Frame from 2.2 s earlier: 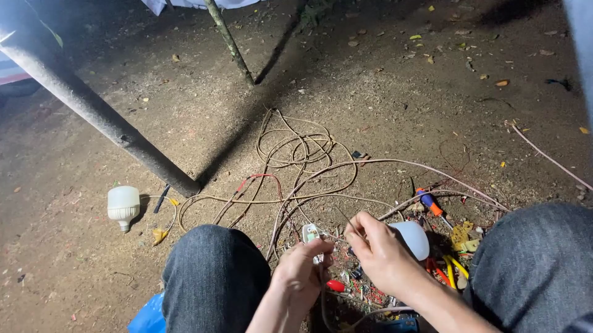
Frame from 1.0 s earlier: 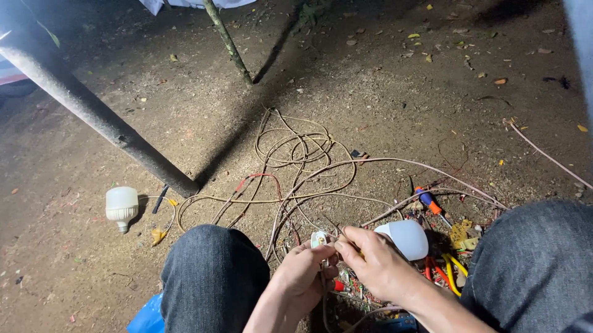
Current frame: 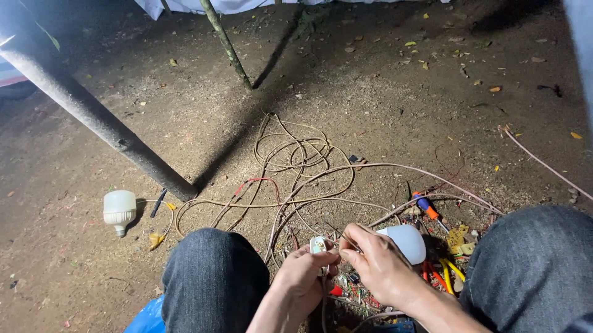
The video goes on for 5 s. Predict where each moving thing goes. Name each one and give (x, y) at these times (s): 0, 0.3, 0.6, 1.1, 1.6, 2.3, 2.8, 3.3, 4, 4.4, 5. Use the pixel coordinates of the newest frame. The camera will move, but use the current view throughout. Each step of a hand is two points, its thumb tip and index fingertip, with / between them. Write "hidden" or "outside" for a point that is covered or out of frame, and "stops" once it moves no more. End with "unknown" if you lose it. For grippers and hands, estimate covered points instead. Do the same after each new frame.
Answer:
red and yellow screwdriver: (361, 253) (363, 253) (361, 252) (363, 257) (369, 258) (381, 282) (373, 266) (374, 260) (374, 258) (378, 265) (378, 267)
right hand: (346, 251)/(350, 256) (345, 249)/(350, 255) (345, 248)/(350, 254) (346, 254)/(351, 260) (353, 257)/(354, 259) (356, 258)/(354, 265) (357, 254)/(355, 251) (354, 257)/(352, 256) (355, 249)/(352, 250) (346, 253)/(347, 249) (347, 251)/(347, 247)

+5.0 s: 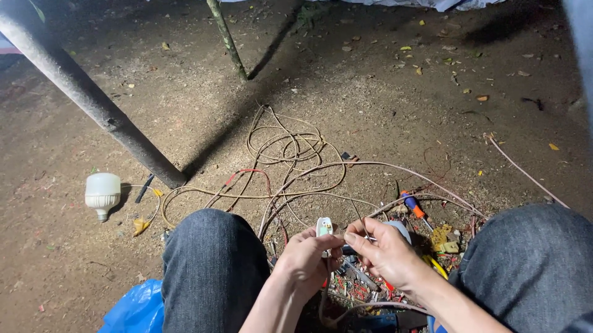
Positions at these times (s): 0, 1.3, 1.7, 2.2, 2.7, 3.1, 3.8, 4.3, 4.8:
white and green inline switch with cord: (324, 229) (323, 229) (319, 224) (309, 208) (315, 207) (320, 206) (322, 204) stops
red and yellow screwdriver: (375, 256) (373, 259) (385, 255) (372, 257) (365, 244) (363, 244) (360, 239) (363, 237) (368, 235)
left hand: (337, 238)/(336, 232) (333, 239)/(333, 233) (329, 232)/(332, 229) (300, 196)/(316, 196) (308, 207)/(325, 194) (312, 207)/(327, 201) (313, 207)/(325, 195) stops
right hand: (347, 241)/(346, 237) (345, 245)/(343, 245) (356, 231)/(358, 232) (346, 233)/(346, 230) (337, 212)/(333, 214) (336, 210)/(334, 210) (327, 199)/(334, 207) (326, 201)/(341, 212) (325, 203)/(345, 211)

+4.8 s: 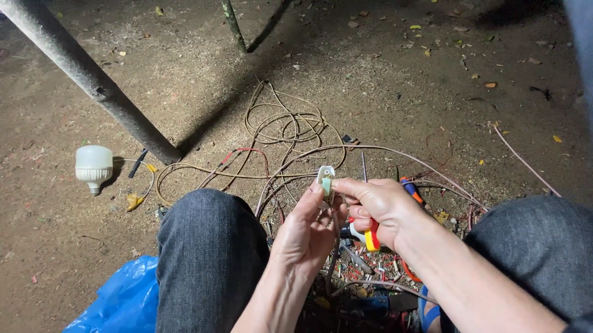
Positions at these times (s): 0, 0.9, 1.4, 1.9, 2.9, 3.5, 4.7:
left hand: (318, 184)/(325, 172) (319, 189)/(331, 181) (324, 191)/(332, 181) (324, 197)/(333, 181) (333, 199)/(333, 181) (328, 197)/(335, 186) (321, 202)/(340, 181)
right hand: (327, 184)/(347, 193) (339, 185)/(342, 191) (340, 184)/(348, 192) (341, 188)/(351, 197) (339, 189)/(344, 198) (337, 192)/(340, 197) (341, 194)/(344, 193)

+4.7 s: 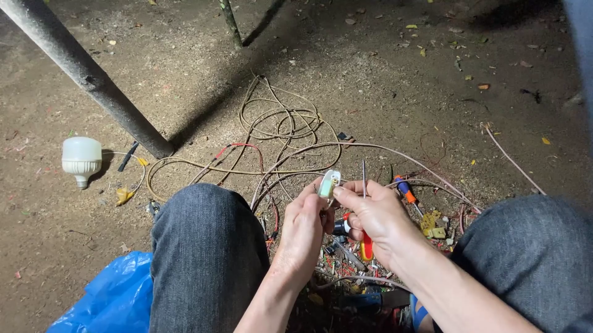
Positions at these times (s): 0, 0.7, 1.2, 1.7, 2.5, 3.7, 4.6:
white and green inline switch with cord: (329, 186) (327, 185) (314, 182) (302, 182) (311, 185) (313, 182) (315, 179)
red and yellow screwdriver: (366, 226) (367, 220) (363, 225) (351, 242) (352, 238) (358, 233) (366, 214)
left hand: (318, 201)/(338, 179) (330, 201)/(336, 176) (314, 198)/(313, 181) (305, 197)/(304, 176) (298, 181)/(312, 185) (307, 189)/(317, 184) (314, 187)/(320, 174)
right hand: (338, 192)/(341, 192) (337, 192)/(338, 166) (338, 191)/(337, 180) (321, 200)/(322, 212) (326, 195)/(330, 208) (328, 194)/(335, 199) (347, 178)/(331, 168)

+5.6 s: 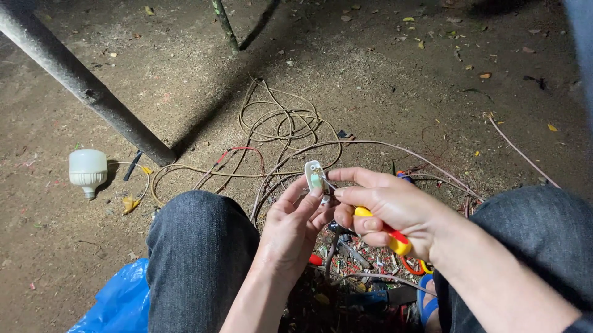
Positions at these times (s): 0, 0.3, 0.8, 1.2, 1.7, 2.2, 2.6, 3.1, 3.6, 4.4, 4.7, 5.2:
white and green inline switch with cord: (316, 179) (321, 180) (319, 179) (315, 179) (318, 180) (323, 181) (318, 181) (315, 181) (314, 181) (319, 190) stops
red and yellow screwdriver: (369, 220) (378, 214) (359, 241) (349, 228) (365, 229) (373, 219) (348, 229) (345, 227) (352, 224) (372, 219) stops
left hand: (317, 191)/(322, 174) (321, 194)/(327, 173) (321, 193)/(322, 175) (316, 190)/(317, 179) (320, 193)/(323, 175) (322, 195)/(325, 173) (321, 193)/(321, 180) (319, 196)/(317, 184) (316, 193)/(318, 182) (325, 199)/(335, 189) (325, 193)/(340, 188) (328, 203)/(338, 198)
right hand: (343, 195)/(327, 178) (348, 194)/(331, 182) (341, 206)/(329, 172) (343, 209)/(332, 174) (343, 203)/(329, 177) (348, 199)/(331, 178) (339, 213)/(329, 173) (336, 212)/(329, 173) (340, 208)/(322, 176) (333, 186)/(330, 189) (329, 189)/(333, 194) (336, 198)/(336, 201)

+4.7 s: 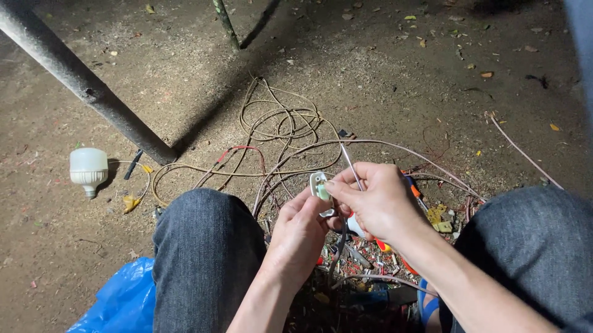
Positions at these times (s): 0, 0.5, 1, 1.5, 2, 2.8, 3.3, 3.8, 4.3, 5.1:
white and green inline switch with cord: (321, 191) (323, 193) (307, 200) (313, 201) (305, 204) (317, 204) (312, 206) (317, 203) (310, 203) (311, 205)
red and yellow screwdriver: (372, 216) (370, 215) (356, 245) (373, 226) (360, 243) (364, 244) (369, 238) (364, 241) (365, 238) (370, 242)
left hand: (326, 191)/(342, 186) (330, 201)/(340, 196) (320, 205)/(322, 195) (322, 206)/(324, 199) (316, 216)/(309, 198) (327, 219)/(323, 197) (330, 214)/(320, 203) (334, 214)/(326, 197) (322, 214)/(320, 204) (327, 215)/(323, 203)
right hand: (331, 187)/(334, 192) (337, 196)/(338, 199) (333, 204)/(333, 220) (337, 210)/(337, 212) (330, 215)/(332, 220) (344, 216)/(343, 226) (337, 215)/(336, 216) (339, 209)/(339, 220) (332, 214)/(329, 213) (336, 214)/(336, 219)

